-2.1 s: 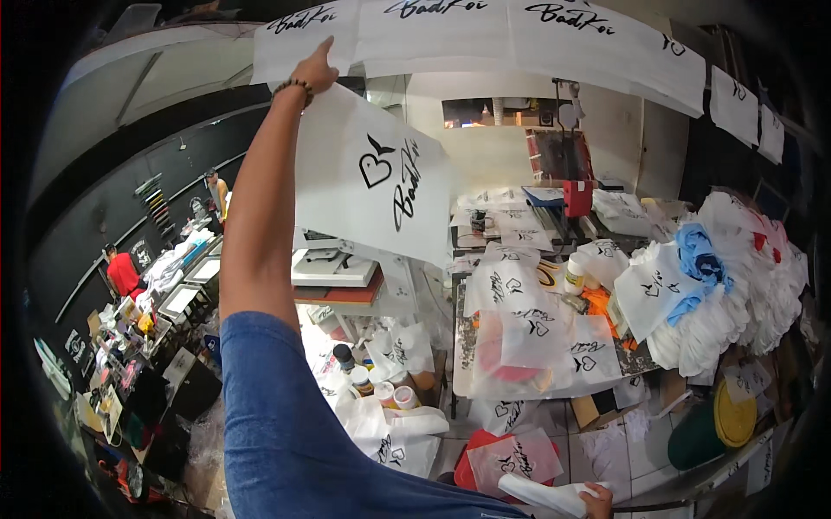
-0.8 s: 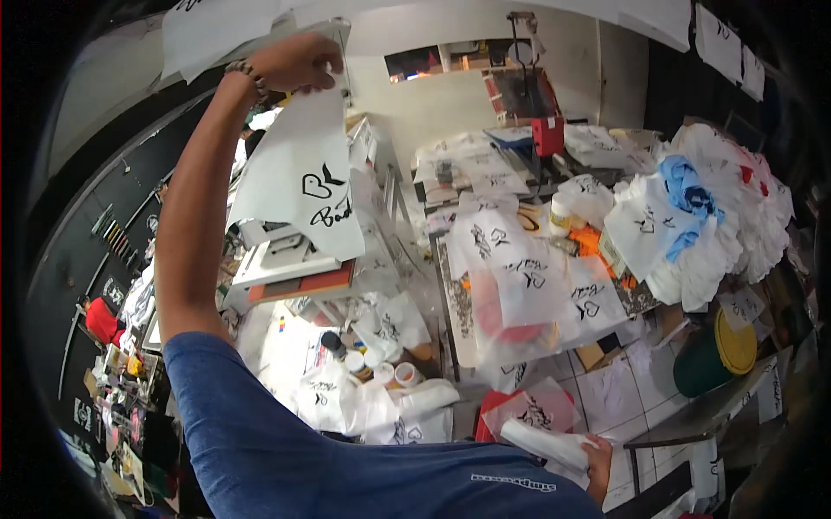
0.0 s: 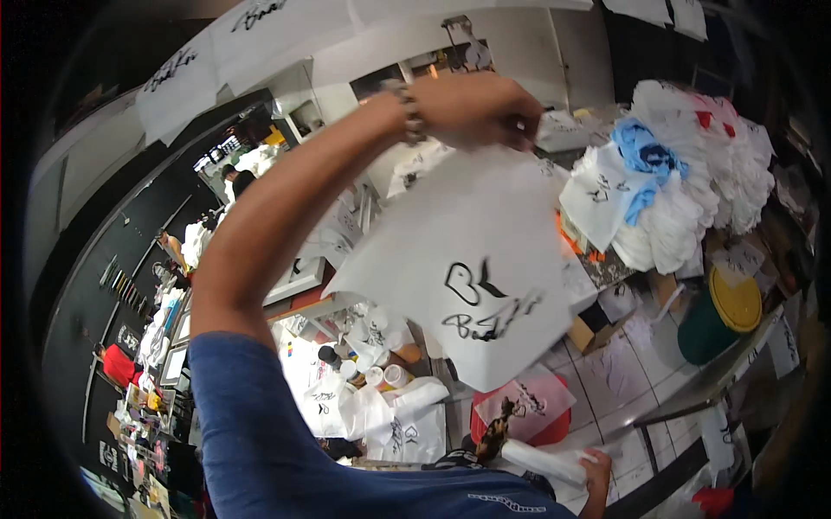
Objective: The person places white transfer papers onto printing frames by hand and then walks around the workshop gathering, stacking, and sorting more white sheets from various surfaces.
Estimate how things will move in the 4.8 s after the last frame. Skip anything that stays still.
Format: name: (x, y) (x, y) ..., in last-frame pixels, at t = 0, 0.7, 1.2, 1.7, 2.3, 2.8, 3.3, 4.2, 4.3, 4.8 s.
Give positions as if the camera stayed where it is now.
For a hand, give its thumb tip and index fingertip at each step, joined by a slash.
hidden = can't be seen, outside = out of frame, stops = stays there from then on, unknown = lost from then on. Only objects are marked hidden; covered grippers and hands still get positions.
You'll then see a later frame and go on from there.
white plastic bag with black BadKoi logo: (465, 266) (216, 105) (162, 74) (184, 80) (188, 67) (192, 66) (190, 78) (188, 77) (189, 77) (180, 84)
stack of blank white sheets: (545, 463) (521, 416) (508, 397) (510, 412) (501, 413) (487, 402) (468, 385) (241, 142) stops
left hand: (522, 144)/(515, 135) outside (115, 119)/(121, 117) (143, 128)/(146, 126) (128, 92)/(121, 108) (137, 89)/(134, 95) (138, 92)/(136, 96) (132, 93)/(123, 99) (132, 93)/(124, 99) (130, 94)/(127, 93)
right hand: (580, 459)/(585, 451) (562, 417)/(563, 412) (547, 387)/(547, 382) (549, 401)/(552, 393) (534, 408)/(538, 401) (516, 395)/(521, 389) (503, 375)/(507, 365) (237, 90)/(245, 86) (234, 89)/(244, 85) (213, 74)/(234, 82)

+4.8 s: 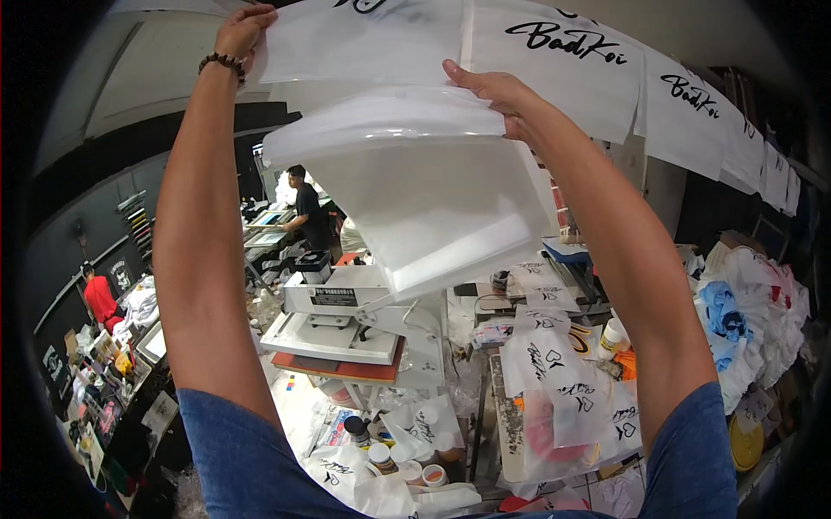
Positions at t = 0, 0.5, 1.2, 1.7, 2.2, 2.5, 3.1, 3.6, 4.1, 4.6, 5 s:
stack of blank white sheets: (422, 182) (405, 170) (468, 331) (499, 448) outside outside (358, 432) (583, 296) (581, 214) (561, 183) (554, 167)
left hand: (269, 9)/(264, 8) (273, 18)/(274, 14) (278, 201)/(275, 216) (392, 466)/(426, 480) outside outside/(319, 517) (284, 427)/(293, 402) (248, 128)/(255, 128) (284, 2)/(281, 13) (282, 6)/(274, 25) (280, 2)/(287, 12)
right hand: (444, 63)/(449, 93) (459, 70)/(457, 80) (512, 247)/(504, 223) (530, 385)/(520, 364) outside outside/(420, 502) (420, 421)/(407, 410) (590, 136)/(550, 98) (502, 26)/(505, 43) (488, 19)/(494, 40) (477, 14)/(485, 37)

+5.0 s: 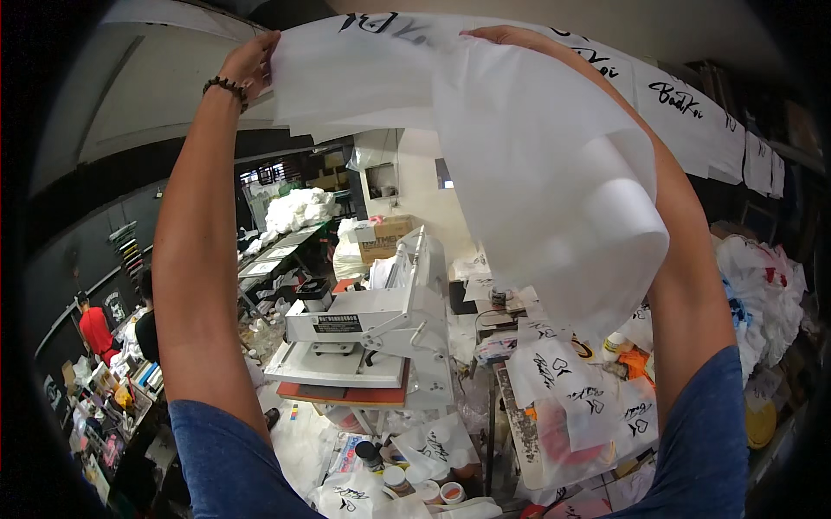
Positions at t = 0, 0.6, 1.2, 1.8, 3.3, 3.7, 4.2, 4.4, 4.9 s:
stack of blank white sheets: (556, 182) (540, 154) (565, 238) (284, 485) (671, 503) outside outside (693, 510) (736, 473)
left hand: (279, 25)/(285, 35) (284, 21)/(284, 33) (243, 97)/(241, 102) outside/(353, 501) (589, 210)/(578, 167) (595, 105)/(556, 54) (667, 124)/(656, 81) (680, 131)/(669, 92) (718, 142)/(712, 113)
right hand: (478, 37)/(484, 59) (465, 27)/(473, 52) (500, 59)/(495, 80) (200, 440)/(201, 413) (700, 501)/(707, 486) outside/(714, 518) (705, 518)/(716, 508) (713, 504)/(722, 494) (748, 467)/(751, 459)

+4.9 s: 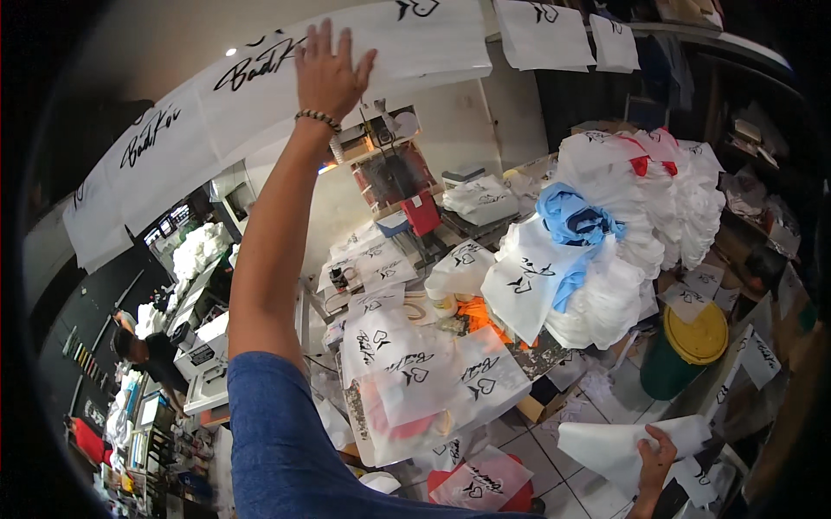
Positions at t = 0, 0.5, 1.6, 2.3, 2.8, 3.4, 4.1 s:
stack of blank white sheets: (623, 450) (626, 445) (630, 440) (511, 505) outside outside hidden
left hand: (373, 50)/(346, 25) (450, 44)/(426, 10) (422, 42)/(468, 36) (411, 463)/(410, 467) outside outside unknown
right hand: (644, 442)/(650, 428) (650, 436)/(655, 423) (650, 429)/(652, 417) (541, 489)/(537, 475) outside outside unknown

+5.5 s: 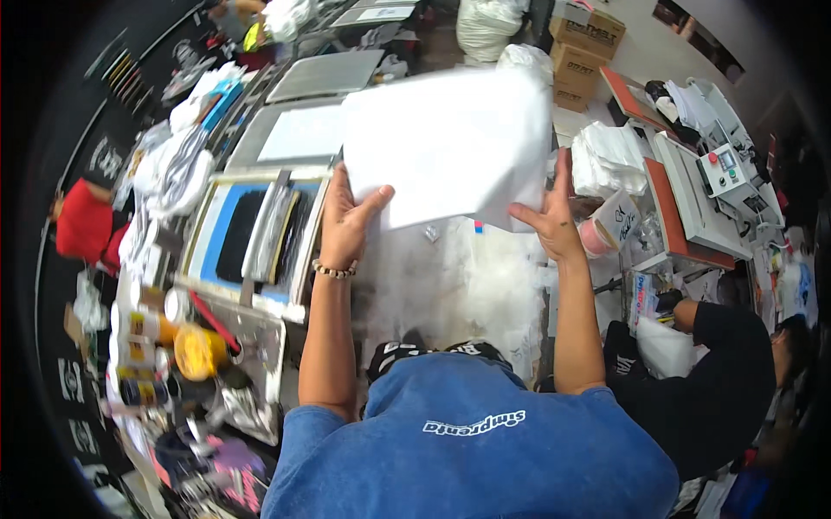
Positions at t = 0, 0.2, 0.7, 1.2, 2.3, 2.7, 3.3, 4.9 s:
stack of blank white sheets: (448, 149) (431, 127) (431, 106) (366, 69) (413, 48) (426, 66) (392, 79) (425, 47)
single blank white sheet: hidden hidden hidden (345, 46) (348, 70) (347, 70) (346, 61) (354, 58)
left hand: (390, 194)/(375, 167) (402, 143)/(393, 126) (400, 101)/(396, 95) (342, 79)/(332, 82) (329, 97)/(329, 102) (332, 97)/(329, 105) (334, 95)/(332, 102) (349, 68)/(340, 75)
right hand: (511, 208)/(543, 158) (491, 164)/(493, 152) (461, 94)/(462, 91) (383, 52)/(383, 53) (437, 38)/(433, 41) (425, 56)/(420, 58) (386, 71)/(387, 75) (433, 37)/(431, 39)

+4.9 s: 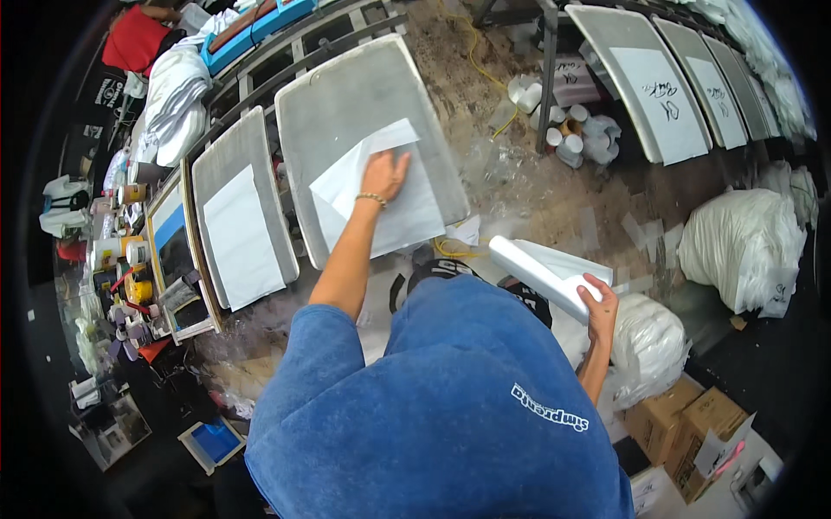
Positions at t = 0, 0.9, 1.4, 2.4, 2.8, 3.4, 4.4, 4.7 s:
stack of blank white sheets: (548, 275) (501, 253) (426, 267) (540, 243) (652, 258) (637, 324) (587, 319) (562, 354)
single blank white sheet: (379, 192) (375, 177) (353, 175) (394, 159) (394, 159) hidden hidden hidden
left hand: (410, 157)/(394, 148) (374, 131)/(370, 119) (350, 136)/(345, 122) (443, 152)/(430, 127) (637, 176)/(634, 179) (654, 179)/(652, 172) (670, 174)/(665, 171) (713, 169)/(708, 166)
right hand: (578, 287)/(584, 275) (523, 259)/(522, 248) (449, 248)/(455, 246) (556, 259)/(558, 247) (644, 284)/(646, 274) (633, 333)/(635, 337) (578, 335)/(579, 342) (554, 367)/(555, 375)

